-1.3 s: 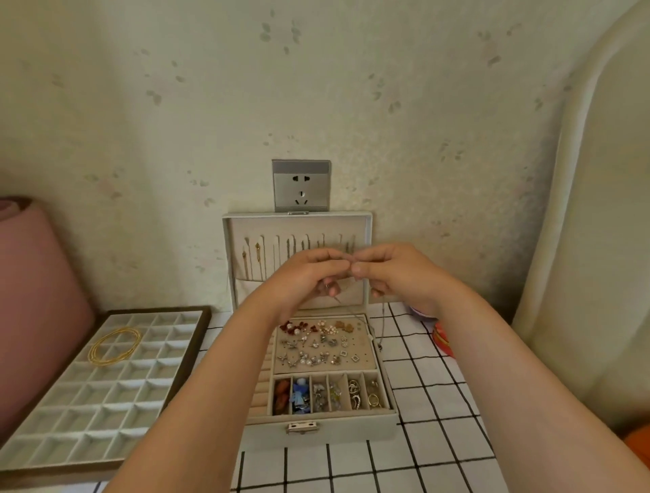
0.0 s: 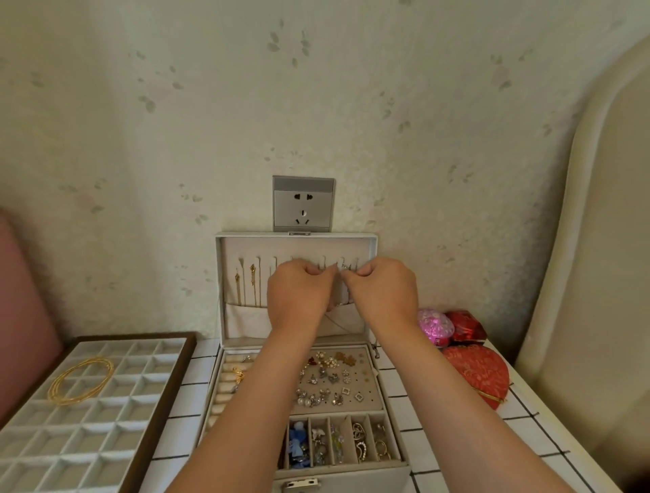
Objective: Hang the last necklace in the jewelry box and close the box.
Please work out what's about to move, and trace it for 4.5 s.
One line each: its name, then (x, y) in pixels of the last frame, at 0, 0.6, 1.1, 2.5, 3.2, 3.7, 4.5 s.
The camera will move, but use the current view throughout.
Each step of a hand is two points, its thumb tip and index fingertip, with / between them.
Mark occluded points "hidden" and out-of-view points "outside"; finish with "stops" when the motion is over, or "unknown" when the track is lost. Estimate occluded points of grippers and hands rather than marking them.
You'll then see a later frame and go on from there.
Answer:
thin silver necklace: (350, 327) (353, 298) (354, 303) (346, 306) (338, 287) (338, 280) (341, 285)
white jewelry box with hinged lid: (317, 356) (317, 356) (317, 356) (317, 356) (317, 356) (317, 356) (299, 362)
left hand: (333, 262)/(329, 280) (348, 301)/(351, 294) (331, 308)/(345, 301) (326, 319)/(329, 303) (326, 322)/(329, 306) (321, 321)/(326, 303) (252, 270)/(213, 226)
right hand: (343, 266)/(350, 278) (347, 316)/(348, 325) (361, 327)/(366, 335) (347, 266)/(342, 263) (337, 303)/(346, 312) (332, 302)/(329, 305) (345, 299)/(370, 233)

